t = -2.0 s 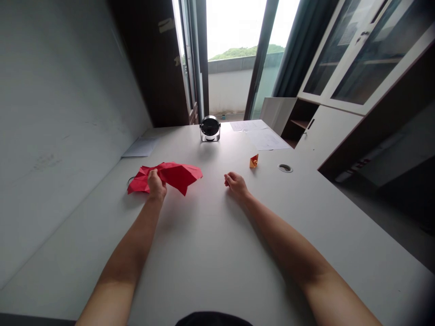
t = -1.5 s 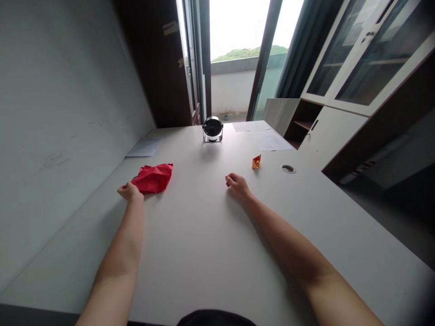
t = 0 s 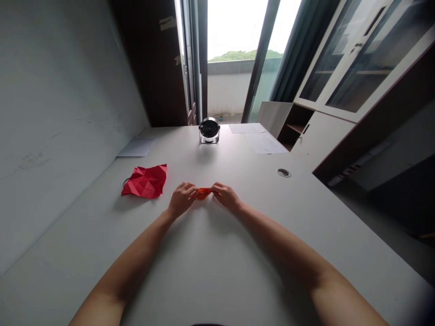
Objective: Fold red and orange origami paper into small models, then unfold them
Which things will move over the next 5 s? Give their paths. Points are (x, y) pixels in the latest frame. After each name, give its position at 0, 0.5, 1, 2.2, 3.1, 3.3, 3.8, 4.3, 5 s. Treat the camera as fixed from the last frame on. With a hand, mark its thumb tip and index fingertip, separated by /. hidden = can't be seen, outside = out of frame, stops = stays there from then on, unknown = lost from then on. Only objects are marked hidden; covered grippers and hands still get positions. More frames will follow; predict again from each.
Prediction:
left hand: (196, 193)/(199, 193) (197, 193)/(201, 192) (194, 194)/(196, 195) (192, 190)/(191, 192) (197, 194)/(198, 195) (197, 194)/(198, 195) (195, 190)/(194, 192) (188, 187)/(187, 189) (199, 193)/(199, 195)
right hand: (214, 191)/(209, 192) (211, 194)/(207, 194) (211, 195)/(207, 197) (207, 196)/(204, 198) (207, 196)/(207, 197) (205, 200)/(205, 199) (207, 198)/(204, 198) (203, 206)/(201, 208) (206, 198)/(206, 198)

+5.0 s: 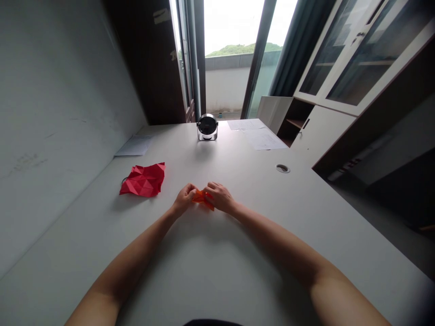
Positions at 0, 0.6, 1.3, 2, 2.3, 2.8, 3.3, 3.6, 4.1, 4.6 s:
orange origami paper: (203, 198) (206, 197) (208, 202) (204, 201) (205, 198) (205, 186) (206, 177) (205, 177) (209, 181) (202, 186)
left hand: (197, 190)/(197, 192) (201, 193)/(203, 184) (201, 193)/(202, 187) (202, 199)/(204, 189) (199, 199)/(203, 188) (196, 188)/(201, 188) (189, 184)/(194, 183) (190, 184)/(194, 186) (185, 184)/(187, 185) (192, 184)/(195, 184)
right hand: (204, 195)/(205, 195) (206, 192)/(207, 194) (209, 191)/(209, 193) (208, 192)/(208, 194) (212, 188)/(211, 189) (217, 180)/(220, 181) (222, 174)/(224, 177) (218, 176)/(220, 178) (218, 182)/(215, 183) (212, 186)/(212, 189)

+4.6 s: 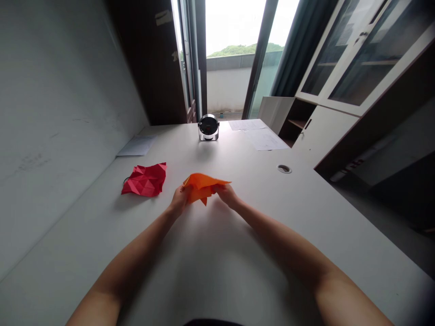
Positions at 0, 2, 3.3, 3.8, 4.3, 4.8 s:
orange origami paper: (203, 187) (140, 178) (137, 179) stops
left hand: (193, 185)/(196, 185) (126, 174)/(122, 172) (195, 187)/(196, 180) (196, 194)/(195, 181) unknown
right hand: (213, 186)/(213, 189) (216, 183)/(215, 189) (216, 186)/(215, 185) (213, 193)/(212, 178) (212, 196)/(210, 182) (212, 196)/(210, 183)

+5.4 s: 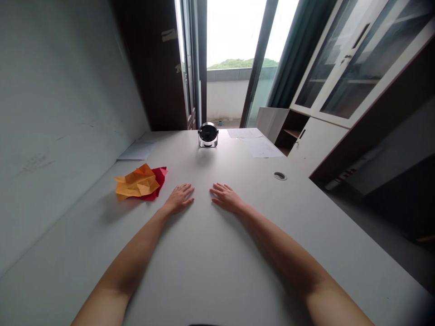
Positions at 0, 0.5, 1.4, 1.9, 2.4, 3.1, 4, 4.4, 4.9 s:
orange origami paper: (137, 183) (137, 183) (137, 183) (137, 183) (138, 182) (158, 176) (208, 187) stops

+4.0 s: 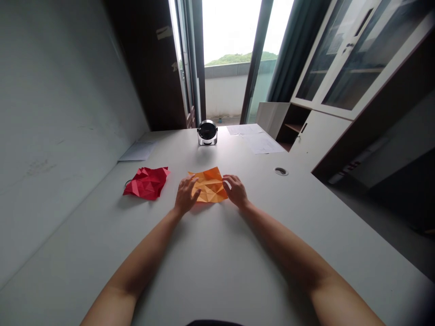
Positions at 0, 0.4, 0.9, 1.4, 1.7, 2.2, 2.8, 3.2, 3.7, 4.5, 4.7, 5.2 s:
orange origami paper: (209, 186) (209, 182) (208, 183) (207, 185) (208, 186) (207, 185) (206, 187) (207, 189) (207, 188) (212, 192) (210, 191) (204, 194)
left hand: (200, 190)/(199, 179) (207, 197)/(205, 184) (207, 194)/(205, 182) (204, 191)/(200, 180) (202, 193)/(200, 181) (199, 189)/(195, 180) (194, 182)/(194, 178) (195, 183)/(194, 181) (195, 180)/(192, 183) (204, 193)/(204, 188) (202, 192)/(203, 187) (200, 190)/(202, 185)
right hand: (225, 182)/(222, 180) (219, 185)/(215, 184) (210, 189)/(208, 182) (210, 190)/(210, 181) (215, 191)/(214, 181) (214, 190)/(214, 181) (220, 185)/(218, 184) (219, 182)/(219, 181) (221, 179)/(221, 177) (219, 181)/(219, 177) (215, 183)/(215, 184) (209, 193)/(212, 197)

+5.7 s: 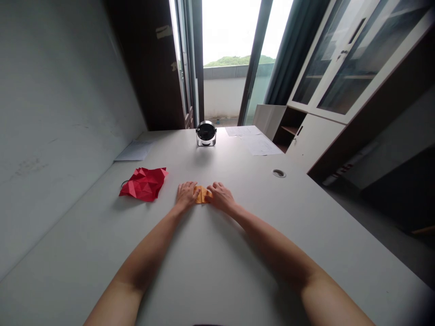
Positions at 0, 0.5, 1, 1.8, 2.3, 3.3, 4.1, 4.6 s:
orange origami paper: (202, 194) (200, 197) (200, 193) (198, 188) (201, 187) (207, 187) (207, 190) (204, 184)
left hand: (199, 189)/(199, 184) (197, 189)/(197, 186) (193, 184)/(191, 178) (189, 180)/(186, 171) (193, 182)/(194, 175) (203, 190)/(205, 182) (201, 193)/(206, 190) (196, 188)/(200, 184)
right hand: (207, 196)/(208, 192) (204, 197)/(205, 188) (210, 190)/(207, 189) (210, 190)/(207, 188) (214, 188)/(209, 186) (215, 185)/(210, 181) (212, 187)/(208, 180) (214, 185)/(211, 184)

